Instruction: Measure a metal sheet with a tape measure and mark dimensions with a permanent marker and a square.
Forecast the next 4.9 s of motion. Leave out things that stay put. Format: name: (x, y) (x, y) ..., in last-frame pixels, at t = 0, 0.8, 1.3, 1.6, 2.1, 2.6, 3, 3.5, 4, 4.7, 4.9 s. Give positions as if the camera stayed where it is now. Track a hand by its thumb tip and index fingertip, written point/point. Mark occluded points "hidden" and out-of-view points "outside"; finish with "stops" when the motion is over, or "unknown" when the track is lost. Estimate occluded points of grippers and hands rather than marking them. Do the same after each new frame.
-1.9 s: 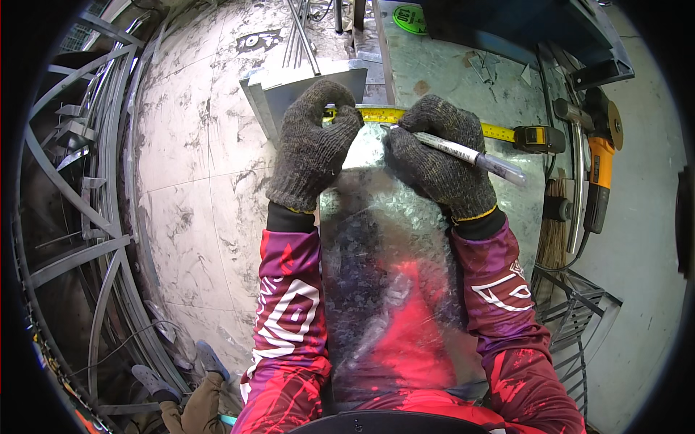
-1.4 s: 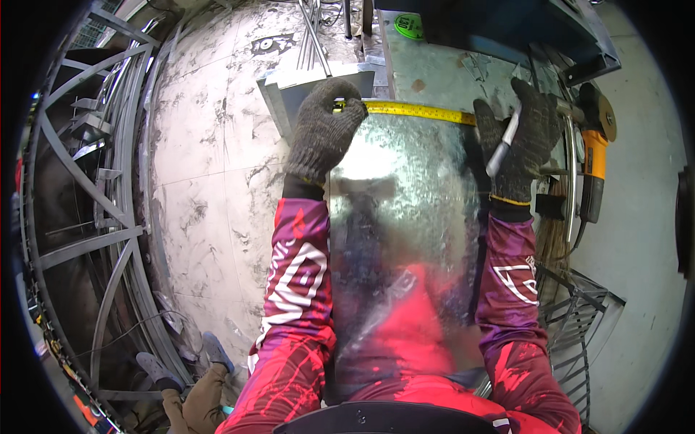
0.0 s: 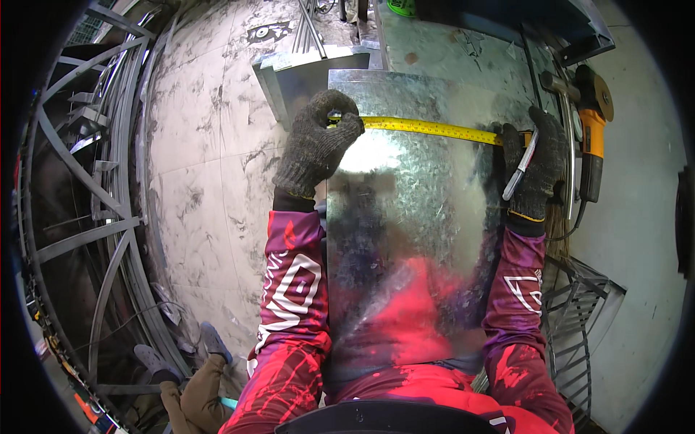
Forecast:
yellow and black tape measure: (521, 139) (520, 140) (526, 144) (525, 144) (525, 143) (524, 143) (523, 142) (523, 142) (529, 146) (521, 96) (520, 95)
white permanent marker: (522, 165) (525, 164) (481, 154) (469, 153) (461, 159) (455, 161) (455, 162) (454, 165) (546, 192) (528, 121) (531, 121)
left hand: (357, 121)/(353, 117) (359, 118)/(358, 117) (361, 118)/(357, 116) (361, 123)/(357, 119) (364, 119)/(361, 115) (367, 123)/(360, 117) (367, 123)/(359, 118) (365, 125)/(357, 119) (365, 119)/(362, 117) (364, 76)/(359, 73) (367, 76)/(360, 75)
right hand: (513, 128)/(532, 111) (514, 128)/(536, 111) (438, 133)/(438, 112) (416, 137)/(426, 125) (409, 137)/(421, 131) (398, 145)/(409, 138) (399, 146)/(410, 139) (397, 148)/(409, 140) (525, 152)/(559, 140) (511, 101)/(543, 83) (509, 99)/(542, 86)

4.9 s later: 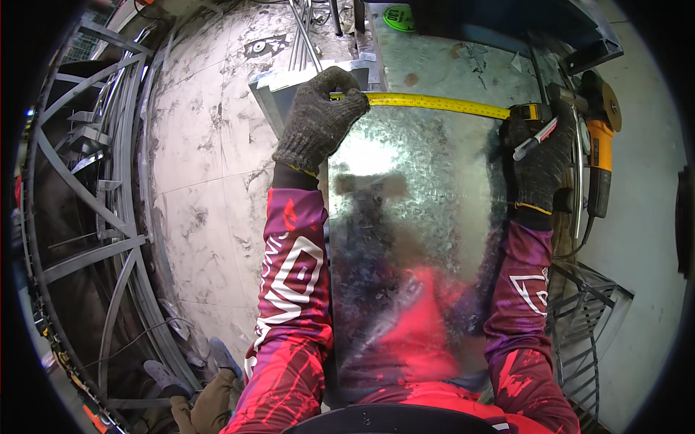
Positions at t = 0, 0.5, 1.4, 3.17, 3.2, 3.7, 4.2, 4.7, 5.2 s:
yellow and black tape measure: (527, 113) (523, 124) (533, 169) (539, 163) (538, 163) (536, 169) stops
white permanent marker: (538, 138) (532, 152) (540, 203) (468, 182) (467, 182) (464, 180) (474, 173) (486, 165) (498, 145)
left hand: (364, 98)/(358, 96) (361, 115)/(352, 113) (360, 161)/(356, 157) (366, 151)/(360, 147) (367, 152)/(361, 148) (326, 139)/(289, 107) (250, 126)/(278, 111) (268, 114)/(302, 106) (281, 97)/(304, 100)
right hand: (515, 115)/(548, 99) (514, 127)/(549, 109) (517, 176)/(554, 159) (415, 166)/(425, 160) (415, 164)/(425, 159) (412, 163)/(423, 157) (423, 158)/(434, 156) (432, 153)/(444, 150) (429, 137)/(442, 128)

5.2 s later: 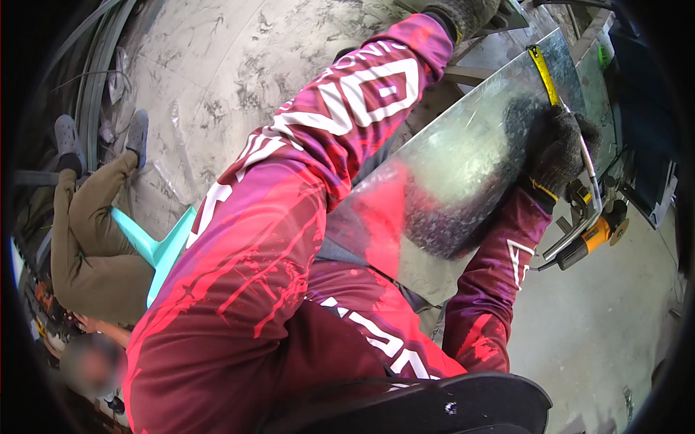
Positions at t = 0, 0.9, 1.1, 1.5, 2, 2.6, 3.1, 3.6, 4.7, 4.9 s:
white permanent marker: (586, 161) (564, 130) (564, 138) (558, 138) (558, 154) (555, 148) (554, 153) (554, 156) (551, 157) (549, 158)
left hand: outside (368, 61)/(399, 86) (435, 11)/(453, 41) (525, 24)/(524, 18) (517, 64)/(514, 56) (519, 65)/(514, 55) (524, 77)/(522, 64) stops
right hand: (559, 109)/(569, 116) (545, 92)/(552, 99) (547, 100)/(554, 107) (542, 98)/(544, 104) (545, 112)/(551, 118) (536, 103)/(545, 110) (534, 104)/(544, 113) (530, 102)/(545, 112) (525, 104)/(540, 111) (520, 102)/(540, 111)

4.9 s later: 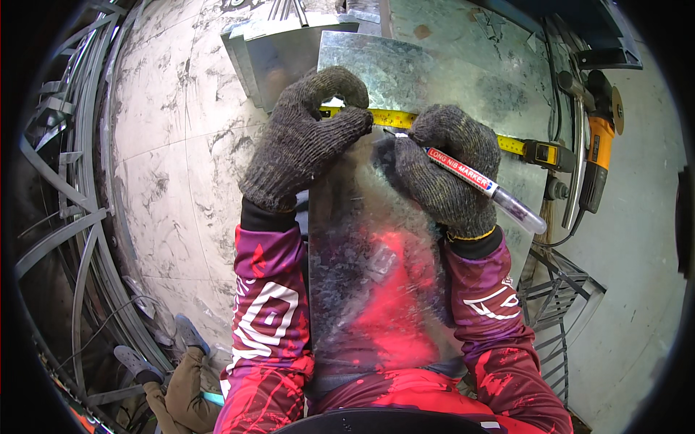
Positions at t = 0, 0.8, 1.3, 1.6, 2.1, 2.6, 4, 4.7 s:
yellow and black tape measure: (546, 154) (526, 143) (520, 177) (517, 167) (528, 147) (535, 143) (539, 147) (540, 149)
white permanent marker: (467, 175) (556, 203) (523, 212) (521, 200) (531, 179) (542, 185) (546, 189) (550, 193)
flat galvanized metal sheet: (410, 204) (410, 204) (410, 204) (410, 204) (426, 179) (428, 186) (419, 224) (419, 224)
left hand: (370, 115)/(361, 105) (362, 108)/(358, 100) (351, 157)/(347, 149) (350, 154)/(345, 151) (352, 126)/(349, 111) (355, 130)/(351, 114) (358, 129)/(353, 126) (362, 128)/(354, 124)
right hand: (386, 152)/(411, 138) (547, 132)/(576, 126) (509, 178)/(545, 171) (512, 170)/(546, 164) (523, 146)/(555, 138) (527, 147)/(568, 141) (526, 148)/(565, 145) (534, 152)/(573, 147)

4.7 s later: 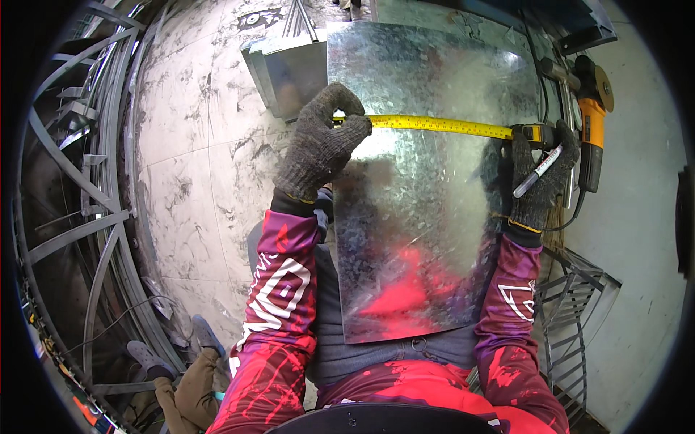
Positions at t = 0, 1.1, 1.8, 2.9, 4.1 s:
white permanent marker: (541, 169) (459, 167) (451, 172) stops
right hand: (521, 133)/(557, 123) (396, 150)/(411, 141) (389, 159)/(406, 145) (389, 154)/(406, 144) (395, 148)/(408, 138)

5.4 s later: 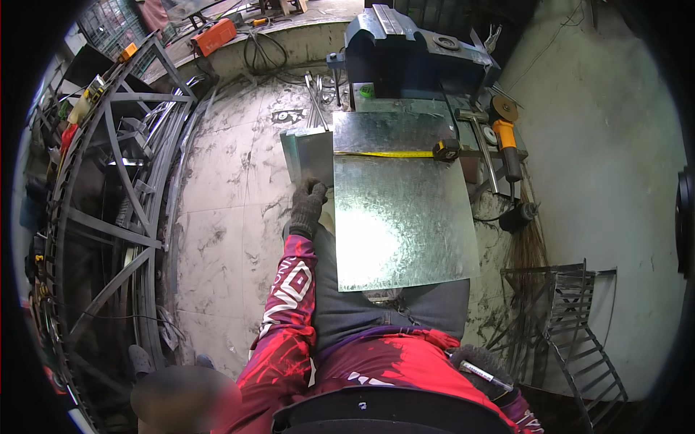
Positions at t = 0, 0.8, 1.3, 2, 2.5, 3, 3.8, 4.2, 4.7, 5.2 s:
yellow and black tape measure: (446, 151) (446, 151) (435, 150) (445, 175) (448, 173) (440, 168) stops
white permanent marker: (485, 375) (499, 236) (445, 159) (457, 187) (461, 187) (466, 191) (406, 194) (400, 199) stops
flat galvanized metal sheet: (401, 195) (401, 195) (401, 195) (388, 197) (364, 205) stops
left hand: (321, 185)/(320, 182) (321, 146)/(322, 152) (333, 162)/(331, 165) (336, 182)/(333, 175) (346, 186)/(343, 182) (349, 187)/(345, 185) (352, 185)/(348, 184) stops
right hand: (448, 374)/(451, 362) (471, 221)/(482, 198) (436, 154)/(454, 136) (442, 176)/(465, 162) (443, 179)/(469, 162) (453, 165)/(465, 156) (376, 188)/(381, 185) (368, 195)/(379, 192) (369, 199)/(377, 194) (368, 201)/(375, 195)

